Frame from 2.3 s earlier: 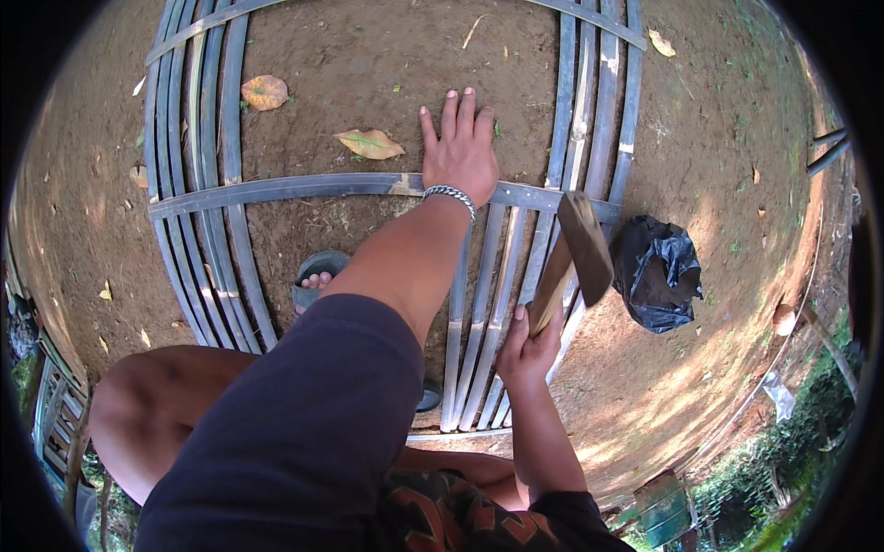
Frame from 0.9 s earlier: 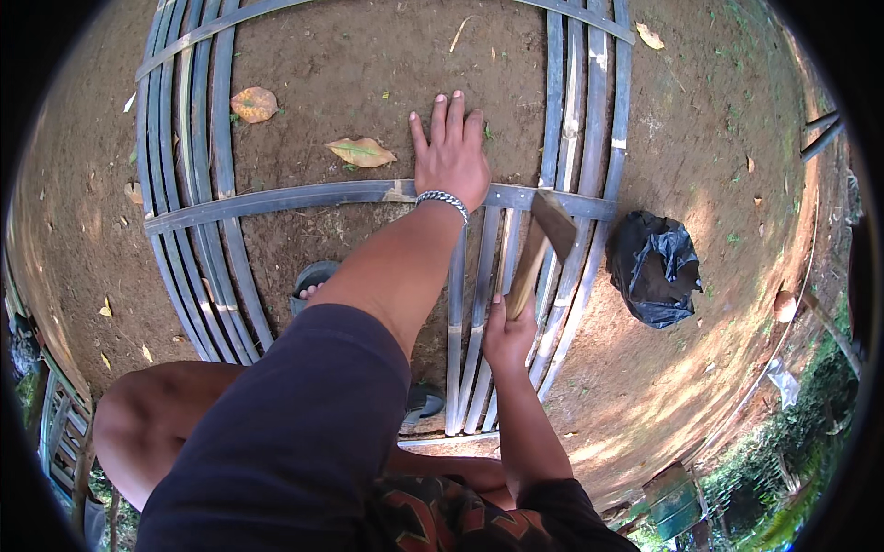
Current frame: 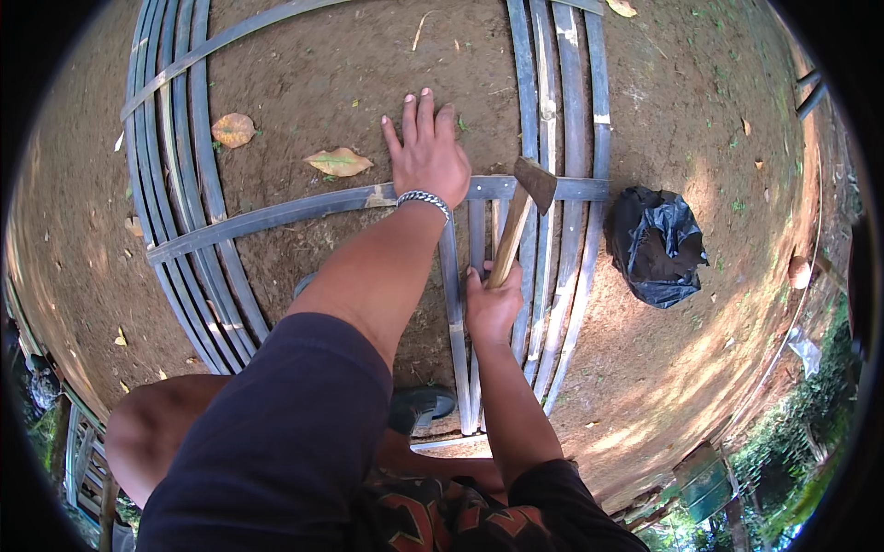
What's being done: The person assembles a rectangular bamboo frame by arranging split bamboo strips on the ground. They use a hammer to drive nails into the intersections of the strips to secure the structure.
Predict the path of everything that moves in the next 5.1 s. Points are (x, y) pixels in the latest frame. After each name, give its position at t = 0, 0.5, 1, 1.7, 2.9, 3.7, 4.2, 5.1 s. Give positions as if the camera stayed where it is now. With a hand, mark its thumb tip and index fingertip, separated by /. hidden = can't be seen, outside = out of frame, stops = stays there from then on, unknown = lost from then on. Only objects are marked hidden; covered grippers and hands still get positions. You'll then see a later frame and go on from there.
hatchet with wooden handle: (519, 214) (516, 215) (516, 215) (514, 214) (503, 244) (522, 249) (543, 298) (521, 227)
right hand: (471, 273)/(493, 265) (469, 274)/(492, 265) (469, 272)/(492, 264) (469, 273)/(494, 264) (504, 298)/(523, 263) (502, 297)/(507, 276) (497, 299)/(504, 290) (472, 281)/(490, 276)

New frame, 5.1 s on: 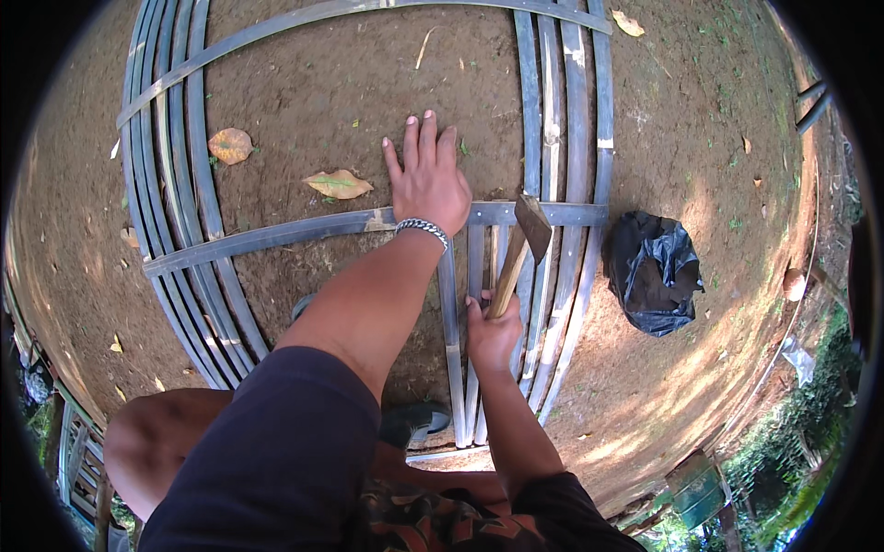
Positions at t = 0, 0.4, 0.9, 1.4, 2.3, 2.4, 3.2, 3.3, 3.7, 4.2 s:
hatchet with wooden handle: (519, 248) (516, 252) (499, 262) (549, 304) (524, 263) (529, 259) (465, 303) (469, 301) stops
left hand: (448, 168)/(447, 129) (447, 169)/(445, 129) (447, 167)/(448, 131) (450, 169)/(449, 131) (449, 168)/(448, 132) (447, 167)/(447, 131) (433, 220)/(441, 196) stops
right hand: (469, 301)/(487, 297) (472, 305)/(489, 300) (491, 315)/(499, 300) (507, 314)/(517, 298) (507, 318)/(511, 315) (506, 320)/(511, 317) (441, 347)/(462, 340) stops

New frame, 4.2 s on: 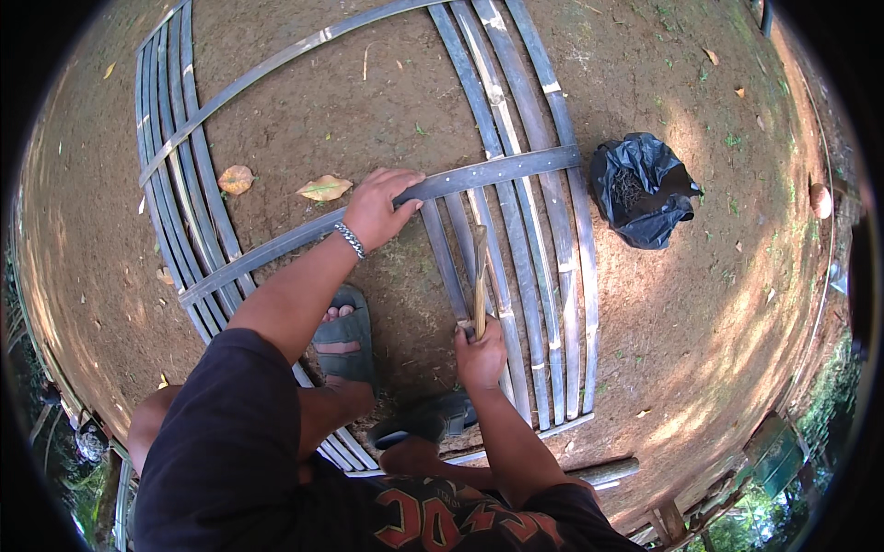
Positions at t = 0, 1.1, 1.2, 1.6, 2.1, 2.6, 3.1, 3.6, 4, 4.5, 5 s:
hatchet with wooden handle: (481, 279) (492, 288) (521, 291) (540, 281) (541, 279) (554, 283) (526, 239) (515, 116) (510, 221) (477, 235) (476, 240)
short split bamboo strip: (460, 306) (456, 314) (462, 316) (464, 336) (468, 344) (461, 322) (461, 322) (461, 322) (461, 322) (460, 310) (461, 311)
small metal nail: hidden hidden hidden hidden hidden (419, 131) (416, 168) (423, 177) hidden hidden hidden
left hand: (415, 204)/(419, 179) (489, 179)/(495, 159) (595, 204)/(601, 197) (615, 178)/(613, 168) (607, 184)/(617, 175) (412, 143)/(416, 140) (404, 180)/(413, 168) (412, 182)/(419, 177) (418, 184)/(421, 181) stops
right hand: (458, 331)/(480, 319) (461, 331)/(482, 326) (472, 328)/(490, 328) (483, 312)/(495, 316) (482, 312)/(493, 316) (495, 314)/(505, 315) (477, 293)/(485, 291) (477, 178)/(484, 177) (476, 283)/(498, 277) (451, 295)/(473, 284) (451, 297)/(473, 286)

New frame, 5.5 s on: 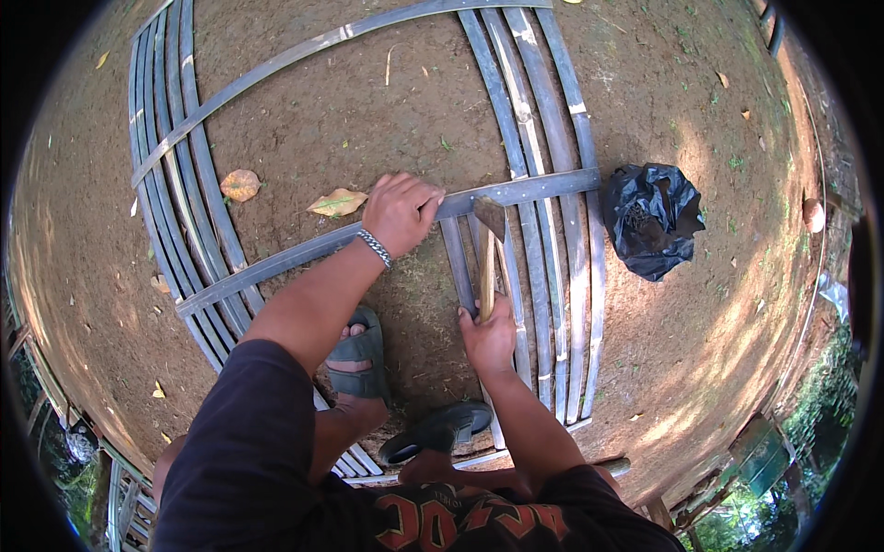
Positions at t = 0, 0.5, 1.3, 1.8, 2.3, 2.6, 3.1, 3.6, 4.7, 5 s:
right hand: (463, 311)/(485, 300) (463, 313)/(486, 298) (462, 312)/(485, 299) (462, 312)/(484, 296) (462, 311)/(484, 297) (460, 309)/(487, 300) (461, 308)/(488, 298) (482, 311)/(493, 296) (499, 312)/(508, 279) (501, 312)/(509, 278)

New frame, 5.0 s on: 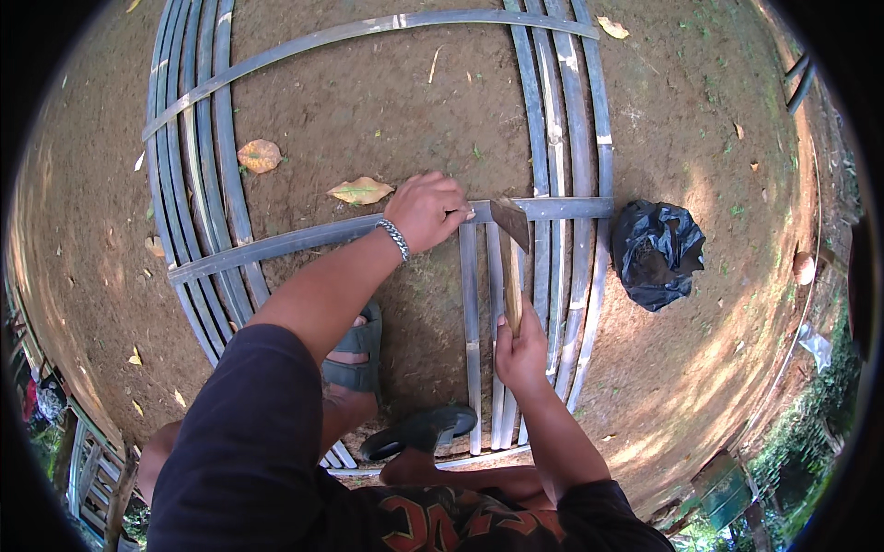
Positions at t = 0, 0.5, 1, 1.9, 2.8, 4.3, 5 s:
hatchet with wooden handle: (511, 259) (516, 253) (546, 259) (496, 258) (501, 260) (569, 323) (540, 426)
left hand: (462, 213)/(457, 212) (456, 196)/(457, 179) (440, 180)/(446, 147) (440, 184)/(448, 146) (440, 183)/(448, 147) (432, 177)/(438, 144) (500, 201)/(495, 187)
right hand: (504, 321)/(515, 290) (505, 318)/(518, 288) (506, 316)/(518, 286) (499, 317)/(510, 291) (500, 312)/(508, 289) (561, 367)/(574, 359) (503, 454)/(507, 455)

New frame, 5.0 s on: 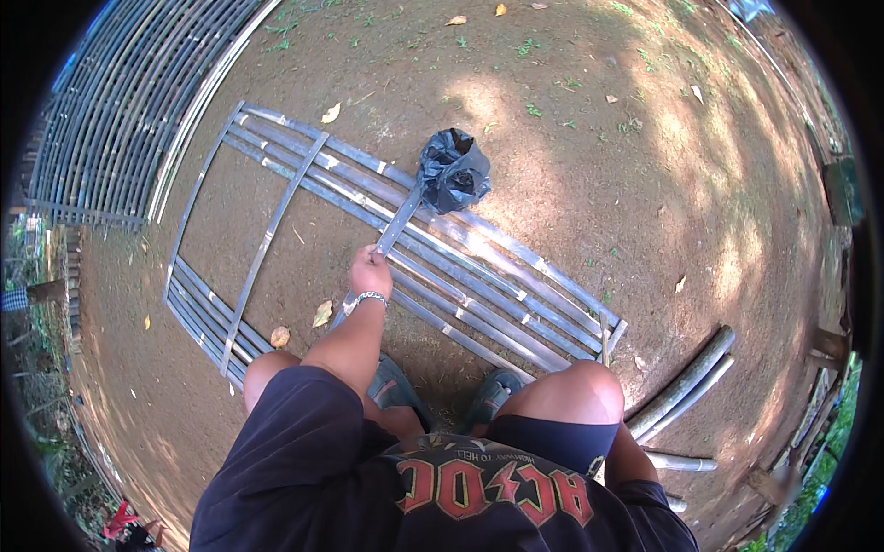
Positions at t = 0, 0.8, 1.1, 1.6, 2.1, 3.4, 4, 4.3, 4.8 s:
hatchet with wooden handle: (605, 338) (563, 438) (536, 463) (503, 439) (522, 448) (608, 356) stops
black plastic bag of nails: (453, 170) (440, 186) (421, 166) (423, 132) (441, 161) (479, 189) stops
left hand: (379, 253)/(374, 249) (427, 182)/(430, 173) (422, 155)/(418, 146) (419, 165)/(421, 147) (429, 151)/(430, 146) (487, 319)/(493, 312) stops
right hand: (595, 385)/(604, 384) (526, 452)/(530, 457) (503, 467)/(505, 472) (473, 466)/(475, 471) (489, 454)/(489, 459) (579, 378)/(587, 383) stops

